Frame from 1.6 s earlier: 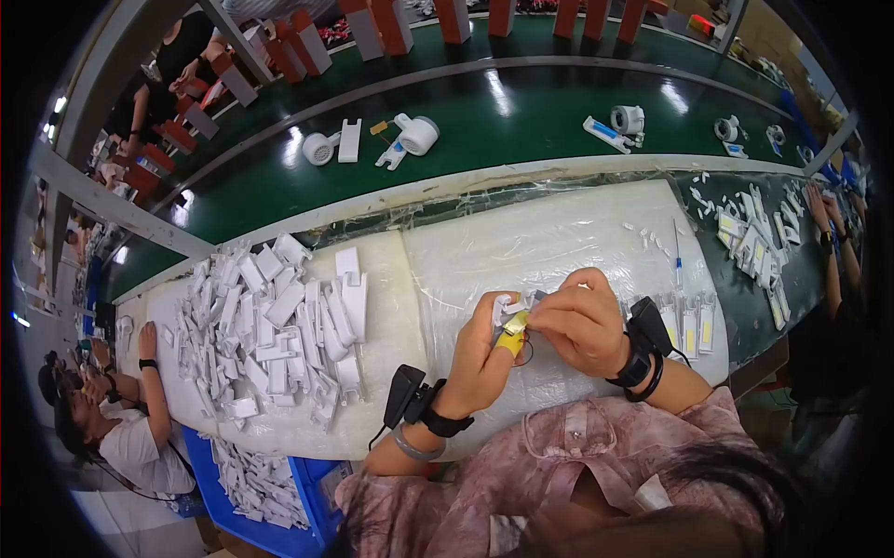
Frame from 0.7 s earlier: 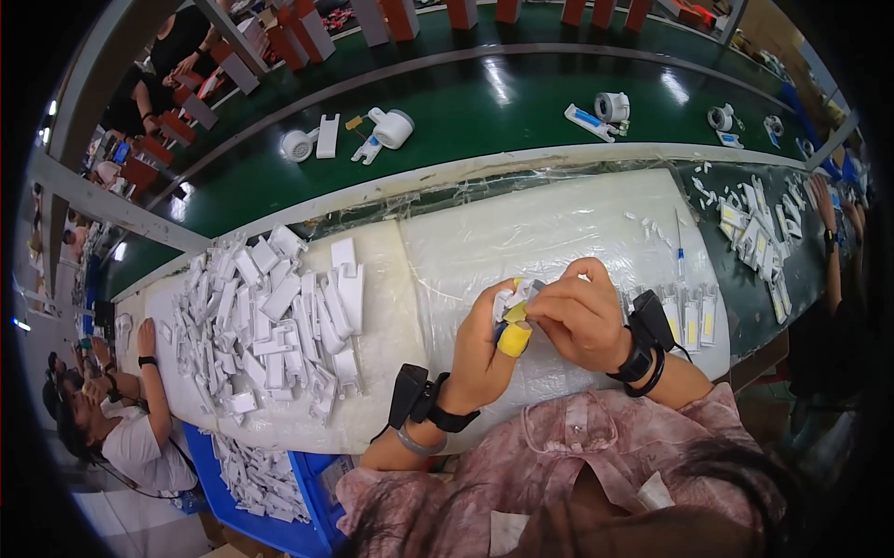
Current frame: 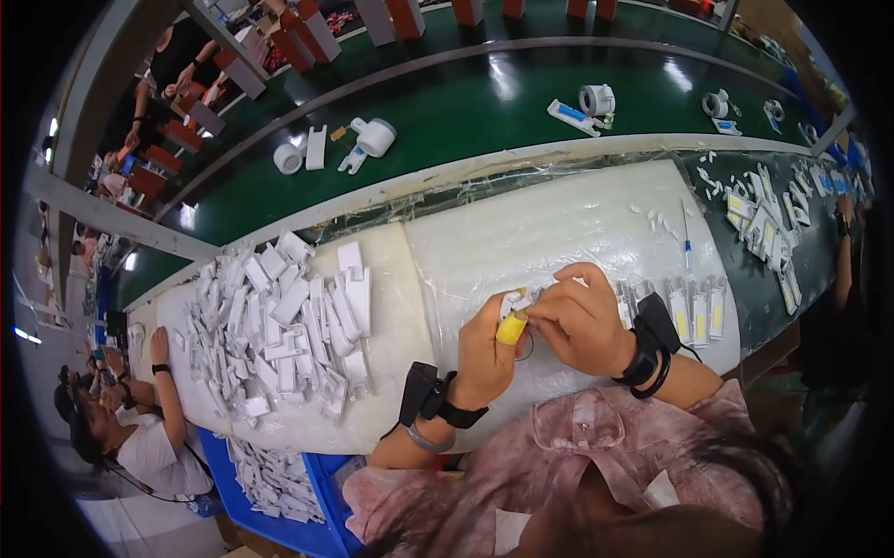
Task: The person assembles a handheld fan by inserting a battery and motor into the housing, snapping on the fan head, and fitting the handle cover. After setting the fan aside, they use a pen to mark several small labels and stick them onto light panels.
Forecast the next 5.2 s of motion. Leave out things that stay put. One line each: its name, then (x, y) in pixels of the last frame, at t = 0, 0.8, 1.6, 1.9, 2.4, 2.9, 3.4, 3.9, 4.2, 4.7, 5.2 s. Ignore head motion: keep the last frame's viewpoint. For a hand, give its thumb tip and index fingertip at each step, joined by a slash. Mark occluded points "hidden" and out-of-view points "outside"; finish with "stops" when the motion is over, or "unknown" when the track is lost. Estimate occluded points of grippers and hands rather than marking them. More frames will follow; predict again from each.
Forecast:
white handheld fan with open handle: (522, 308) (515, 319) (342, 119) stops
white handheld fan with open handle: (370, 141) (370, 141) (346, 148) (328, 165) (514, 232) (573, 299) (573, 323) (547, 280) (536, 281) (549, 282) (554, 284)
left hand: (517, 314)/(519, 291) (503, 297)/(492, 287) (363, 150)/(329, 139) (376, 159)/(353, 143) (523, 257)/(488, 187) (559, 306)/(546, 239) (554, 298)/(551, 247) (548, 273)/(555, 265) (534, 281)/(541, 253) (540, 306)/(554, 265) (550, 307)/(560, 268)
right hand: (535, 319)/(535, 314) (557, 309)/(550, 288) (583, 310)/(577, 294) (582, 309)/(577, 294) (572, 269)/(557, 252) (578, 270)/(565, 269) (586, 304)/(563, 310) (591, 277)/(597, 272) (583, 285)/(580, 276) (579, 296)/(583, 290) (582, 300)/(584, 292)

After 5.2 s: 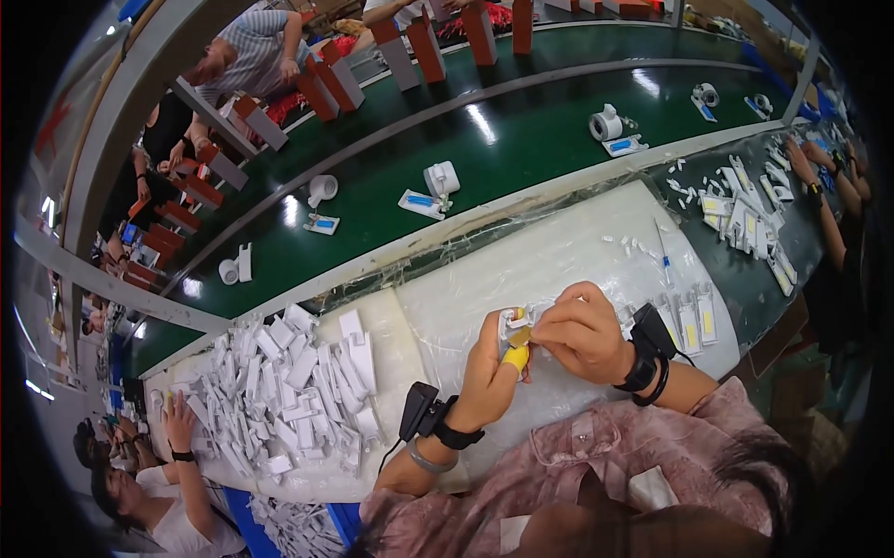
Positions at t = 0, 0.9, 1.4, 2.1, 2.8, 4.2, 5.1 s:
white handheld fan with open handle: (518, 329) (532, 321) (524, 318) (379, 194) stops
white handheld fan with round grille: (434, 187) (434, 187) (434, 187) (394, 205) (525, 366) (513, 349) (545, 297)
left hand: (514, 351)/(519, 315) (530, 341)/(529, 313) (526, 320)/(535, 310) (415, 229)/(388, 214) (542, 305)/(530, 303) (539, 298)/(535, 276) (537, 301)/(539, 266)
right hand: (543, 341)/(538, 335) (547, 338)/(547, 331) (553, 331)/(548, 319) (556, 331)/(550, 324) (551, 328)/(543, 287) (564, 312)/(564, 291) (570, 302)/(569, 294)

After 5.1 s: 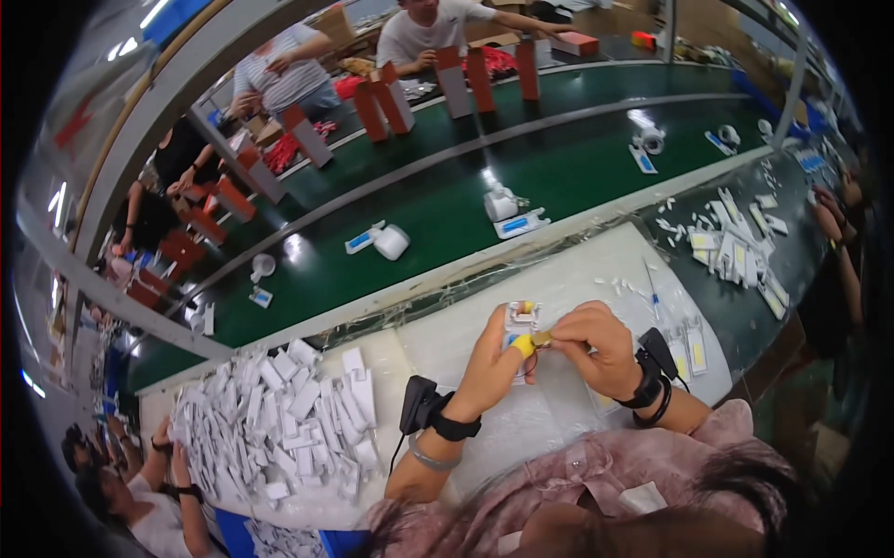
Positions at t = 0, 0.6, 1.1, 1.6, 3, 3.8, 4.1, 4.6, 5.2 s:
white handheld fan with round grille: (525, 332) (545, 331) (550, 331) (553, 332) (558, 327) (543, 342) (535, 340) (551, 316) (571, 307)
left hand: (530, 341)/(532, 309) (533, 354)/(542, 318) (539, 356)/(546, 320) (539, 365)/(544, 321) (558, 351)/(549, 319) (541, 317)/(552, 307) (517, 311)/(528, 291) (536, 325)/(533, 312) (539, 322)/(531, 305)
right hand: (560, 342)/(558, 334) (561, 345)/(562, 337) (562, 349)/(562, 340) (566, 347)/(562, 340) (564, 344)/(568, 334) (571, 333)/(580, 283) (563, 348)/(552, 290) (573, 335)/(580, 271) (576, 336)/(584, 272)

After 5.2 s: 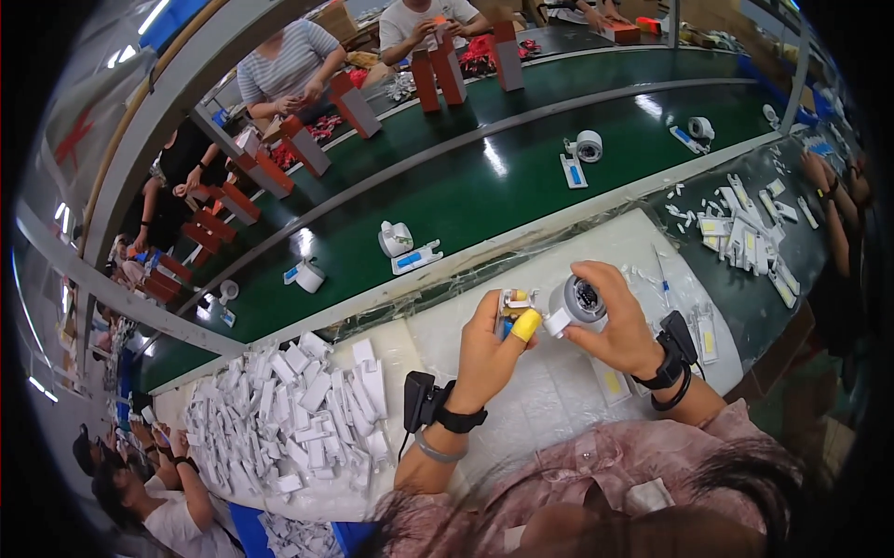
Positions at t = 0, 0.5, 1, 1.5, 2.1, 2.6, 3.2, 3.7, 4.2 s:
white handheld fan with round grille: (556, 308) (531, 330) (529, 332) (563, 324) (555, 296) (520, 286) (464, 291) (258, 329) (243, 344)
white handheld fan with open handle: (404, 247) (404, 247) (404, 247) (404, 247) (404, 247) (404, 247) (404, 247) (359, 276) (340, 289)
left hand: (531, 318)/(523, 300) (515, 323)/(515, 316) (511, 316)/(513, 308) (515, 319)/(514, 305) (533, 335)/(533, 306) (518, 327)/(518, 298) (466, 287)/(488, 274) (257, 328)/(257, 298) (238, 344)/(241, 315)
right hand: (570, 333)/(578, 268) (559, 350)/(560, 301) (551, 355)/(553, 293) (584, 342)/(576, 289) (568, 278)/(565, 248) (472, 224)/(521, 238) (369, 257)/(448, 236) (370, 282)/(360, 258) (355, 272)/(359, 272)

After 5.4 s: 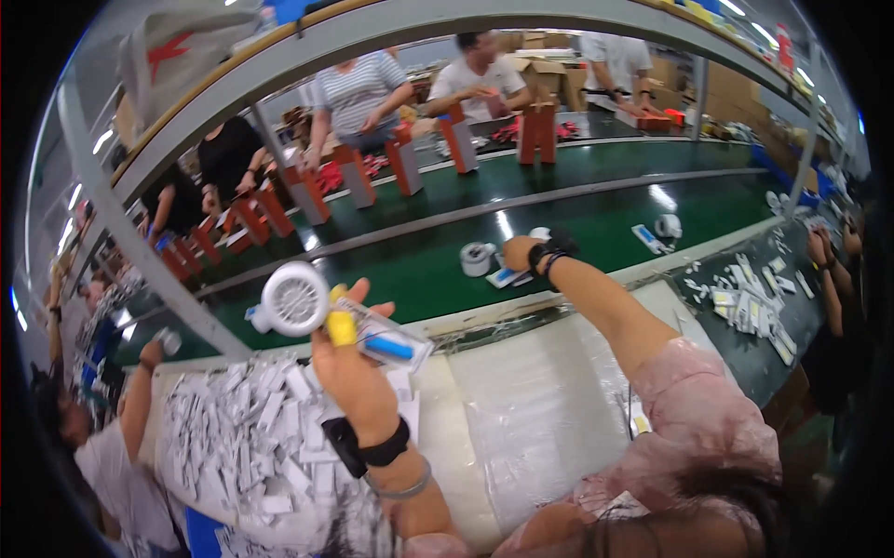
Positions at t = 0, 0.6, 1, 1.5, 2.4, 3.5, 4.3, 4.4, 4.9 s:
white handheld fan with round grille: (328, 314) (303, 329) (348, 315) (343, 309) (576, 314) (495, 316) (433, 321) (429, 324) (418, 325)
white handheld fan with open handle: (489, 264) (513, 342) (534, 406) stops
white handheld fan with open handle: (536, 248) (518, 310) (494, 305) stops
left hand: (337, 313)/(336, 289) (308, 327)/(310, 297) (355, 314)/(355, 285) (366, 315)/(364, 288) (583, 375)/(564, 314) (513, 331)/(490, 286) (436, 313)/(413, 282) (430, 316)/(405, 285) (377, 312)/(394, 287)
right hand: (504, 261)/(510, 260) (518, 328)/(525, 323) (428, 349)/(397, 314) (420, 352)/(385, 317) (403, 455)/(385, 421) (415, 396)/(411, 365) (420, 409)/(411, 385) (423, 412)/(412, 388) (442, 382)/(433, 356)

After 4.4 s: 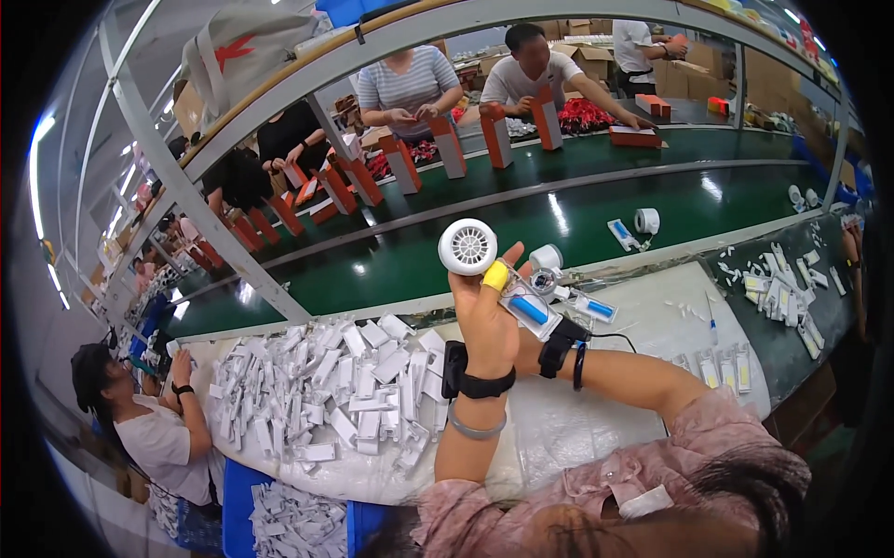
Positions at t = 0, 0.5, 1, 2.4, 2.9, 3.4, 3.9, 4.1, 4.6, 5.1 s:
white handheld fan with round grille: (492, 272) (482, 276) (468, 274) (466, 273) (463, 274) (466, 274) (473, 271) (478, 264) (479, 260) (471, 265)
white plastic handle cover: hidden hidden (533, 289) (501, 280) (531, 259) (508, 288) (507, 291) (514, 289) stops
left hand: (492, 263)/(473, 239) (448, 261)/(463, 243) (443, 262)/(446, 250) (446, 264)/(446, 250) (443, 263)/(440, 254) (458, 262)/(447, 254) (470, 263)/(454, 255) (489, 265)/(452, 244) (496, 267)/(431, 233) (486, 264)/(451, 232)
right hand: (478, 369)/(471, 347) (499, 336)/(493, 312) (525, 311)/(526, 286) (506, 301)/(509, 278) (522, 277)/(534, 261) (499, 313)/(516, 285) (500, 319)/(512, 286) (502, 316)/(515, 284) (510, 306)/(507, 300) (513, 314)/(512, 301)

